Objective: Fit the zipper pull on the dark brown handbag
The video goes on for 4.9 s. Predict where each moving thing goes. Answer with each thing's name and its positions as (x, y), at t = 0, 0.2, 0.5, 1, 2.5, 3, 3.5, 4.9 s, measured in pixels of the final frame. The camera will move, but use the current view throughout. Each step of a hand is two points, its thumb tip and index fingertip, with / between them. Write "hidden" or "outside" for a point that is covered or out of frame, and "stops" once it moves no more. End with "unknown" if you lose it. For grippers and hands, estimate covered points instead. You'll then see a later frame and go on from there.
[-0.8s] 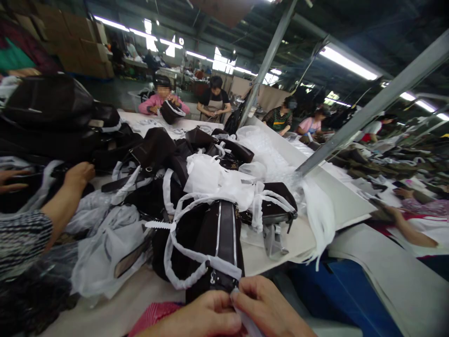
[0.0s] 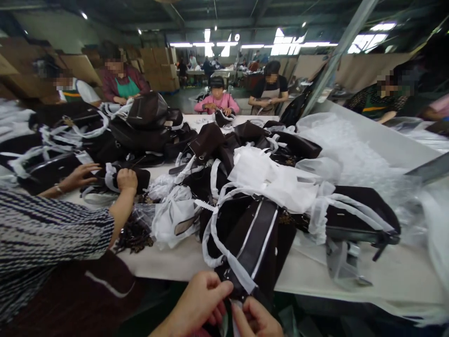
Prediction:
white wrapping strip: (252, 318) (246, 324) (223, 328) (213, 316) outside (219, 327) (236, 311) (208, 308)
left hand: (235, 284)/(227, 301) (241, 283)/(240, 291) (235, 307)/(239, 299) (227, 283)/(225, 289) (237, 294)/(237, 298) (236, 296)/(234, 301) (240, 321)/(245, 318) (218, 290)/(214, 305)

